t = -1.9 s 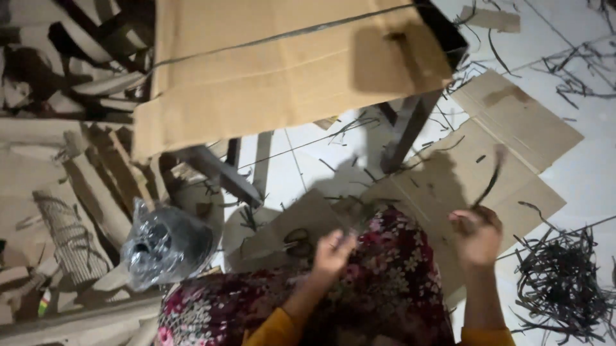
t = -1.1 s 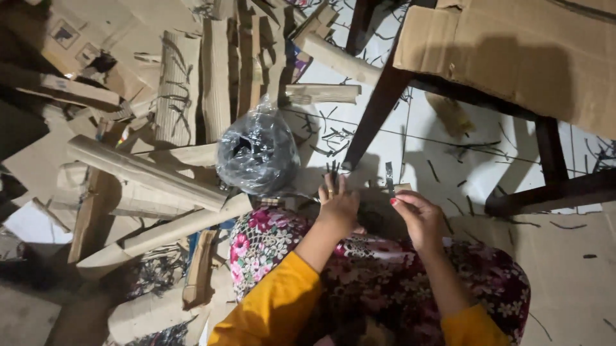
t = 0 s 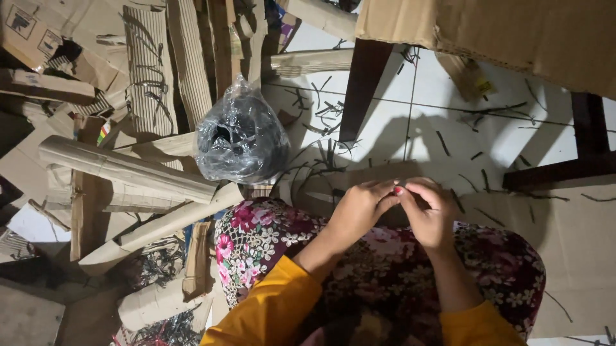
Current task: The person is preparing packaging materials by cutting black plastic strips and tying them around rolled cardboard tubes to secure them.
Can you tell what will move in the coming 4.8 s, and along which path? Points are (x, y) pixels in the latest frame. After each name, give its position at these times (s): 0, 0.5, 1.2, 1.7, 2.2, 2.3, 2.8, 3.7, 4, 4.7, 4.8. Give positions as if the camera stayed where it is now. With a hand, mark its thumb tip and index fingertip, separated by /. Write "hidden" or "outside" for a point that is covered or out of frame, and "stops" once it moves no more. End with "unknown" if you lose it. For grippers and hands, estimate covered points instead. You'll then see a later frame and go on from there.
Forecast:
black plastic strip: (398, 187) (397, 188) (403, 187) (408, 185) (411, 189) (411, 190) (409, 191) (399, 181) (415, 190) (435, 199) (425, 201)
left hand: (397, 198)/(398, 181) (393, 190)/(401, 180) (404, 192)/(403, 183) (403, 184)/(401, 180) (417, 199)/(413, 184) (416, 199)/(411, 186) (412, 194)/(406, 187) (396, 177)/(402, 188) (365, 208)/(357, 208) (405, 208)/(405, 206) (369, 215)/(366, 213)
right hand: (396, 191)/(402, 184) (398, 195)/(406, 191) (400, 200)/(407, 185) (423, 188)/(426, 185) (423, 190)/(427, 180) (423, 191)/(428, 181) (413, 198)/(418, 179) (445, 177)/(443, 171) (496, 161)/(496, 159) (478, 166)/(487, 166) (484, 164)/(490, 162)

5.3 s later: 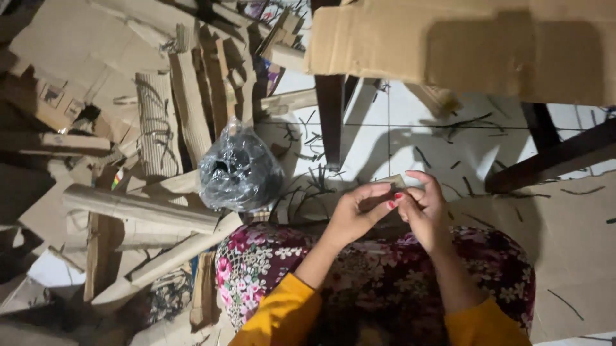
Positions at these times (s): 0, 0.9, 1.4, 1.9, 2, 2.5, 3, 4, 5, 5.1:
black plastic strip: (398, 192) (322, 187) (329, 169) (361, 179) (360, 182) (348, 190) (299, 207) hidden hidden hidden
curled brown cardboard strip: (168, 257) (168, 257) (168, 257) (168, 257) (168, 257) (168, 257) (168, 257) (144, 216) (293, 179) (318, 183)
left hand: (394, 206)/(390, 189) (269, 167)/(272, 170) (311, 167)/(308, 163) (345, 183)/(343, 176) (349, 185)/(346, 179) (340, 190)/(335, 184) (228, 231)/(217, 220) (197, 219)/(191, 199) (298, 193)/(292, 163) (303, 194)/(297, 160)
right hand: (401, 196)/(408, 174) (363, 193)/(365, 183) (340, 167)/(350, 160) (374, 179)/(372, 170) (368, 189)/(366, 180) (352, 202)/(356, 196) (313, 212)/(314, 202) (317, 217)/(316, 210) (340, 164)/(346, 164) (349, 165)/(351, 168)

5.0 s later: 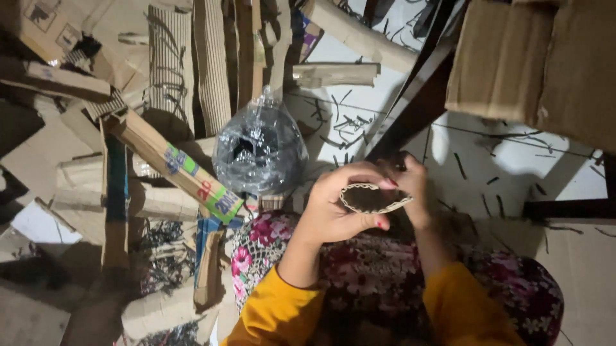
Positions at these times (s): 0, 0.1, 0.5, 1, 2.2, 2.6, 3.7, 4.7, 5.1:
black plastic strip: hidden hidden hidden (472, 166) hidden hidden (418, 150) (431, 155) (425, 171)
curled brown cardboard strip: (373, 198) (374, 192) (410, 164) (411, 161) (465, 204) (453, 212) (424, 157) (411, 144) (409, 150)
left hand: (392, 227)/(386, 184) (389, 222)/(385, 177) (422, 183)/(418, 138) (403, 165)/(376, 110) (428, 180)/(427, 168) (411, 176)/(423, 151) (360, 193)/(350, 164) (392, 182)/(403, 160) (397, 181)/(410, 163)
right hand: (384, 164)/(390, 165) (397, 169)/(397, 172) (414, 176)/(424, 176) (437, 169)/(443, 164) (436, 183)/(405, 180) (421, 187)/(441, 174) (386, 163)/(407, 172) (422, 159)/(445, 136) (413, 175)/(424, 167)

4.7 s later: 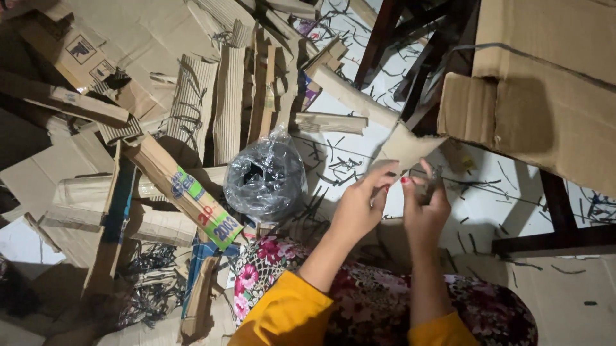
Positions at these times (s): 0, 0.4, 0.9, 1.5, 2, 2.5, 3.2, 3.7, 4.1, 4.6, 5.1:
black plastic strip: (414, 176) (409, 192) (406, 196) (411, 195) (412, 196) (408, 200) (402, 215) (421, 215) (383, 219) (409, 206) (405, 196)
left hand: (386, 190)/(396, 172) (390, 191)/(400, 175) (401, 192)/(402, 177) (403, 200)/(405, 191) (408, 201)/(408, 193) (404, 203)/(406, 199) (377, 172)/(384, 171) (396, 226)/(390, 228) (375, 178)/(373, 194) (398, 208)/(402, 215) (383, 196)/(383, 192)
right hand: (407, 179)/(424, 162) (400, 195)/(408, 189) (408, 206)/(408, 199) (414, 203)/(414, 194) (413, 202)/(417, 196) (414, 205)/(414, 200) (422, 223)/(421, 217) (459, 214)/(454, 213) (387, 245)/(389, 245) (417, 205)/(417, 199) (437, 208)/(438, 211)

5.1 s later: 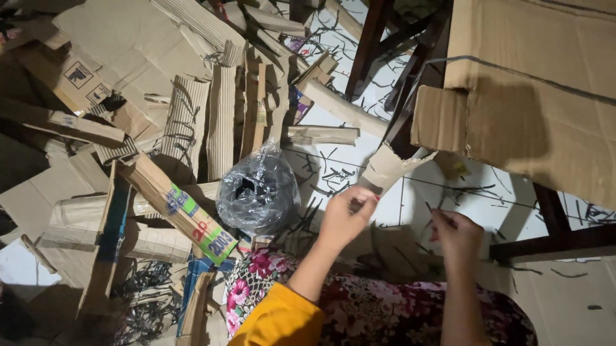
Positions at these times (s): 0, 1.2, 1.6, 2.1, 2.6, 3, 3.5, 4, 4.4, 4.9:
black plastic strip: (399, 204) (385, 128) (391, 118) (382, 123) (381, 124) (391, 140) (391, 150) (386, 150) (391, 141) (387, 169)
curled brown cardboard strip: (385, 173) (394, 170) (393, 170) (389, 174) (389, 183) (391, 185) (382, 181) (384, 180) (379, 177) (381, 176)
left hand: (376, 204)/(376, 200) (399, 163)/(362, 140) (405, 164)/(372, 134) (399, 152)/(370, 126) (393, 155)/(361, 110) (379, 141)/(385, 129) (385, 144)/(389, 139) (379, 137)/(380, 128) (377, 150)/(380, 149) (364, 164)/(368, 160)
right hand: (432, 215)/(434, 218) (449, 172)/(450, 169) (440, 161)/(439, 156) (434, 158)/(433, 154) (424, 159)/(419, 156) (419, 167)/(410, 174) (405, 171)/(409, 160) (406, 167)/(413, 161) (389, 154)/(405, 158) (419, 179)/(424, 162)

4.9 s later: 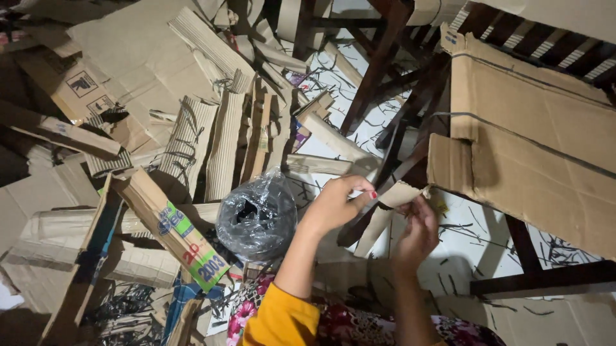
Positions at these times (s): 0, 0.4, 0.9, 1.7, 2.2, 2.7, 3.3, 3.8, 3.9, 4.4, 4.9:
black plastic strip: (387, 203) (392, 209) (386, 192) (377, 193) (374, 209) (370, 206) (380, 206) (385, 206) (385, 207) (382, 206) (373, 200)
left hand: (369, 196)/(372, 193) (387, 209)/(389, 204) (379, 198)/(378, 195) (369, 188)/(373, 192) (369, 183)/(371, 185) (369, 181)/(374, 183) (379, 184)/(385, 185) (381, 191)/(381, 190) (378, 191)/(379, 190) (372, 193)/(375, 193) (375, 196)/(376, 195)
right hand: (414, 214)/(419, 198) (403, 209)/(409, 207) (399, 207)/(412, 206) (391, 209)/(406, 202) (384, 214)/(405, 204) (387, 221)/(417, 210) (392, 216)/(397, 210) (394, 207)/(399, 211) (393, 208)/(401, 210) (389, 204)/(405, 199) (383, 202)/(408, 207)

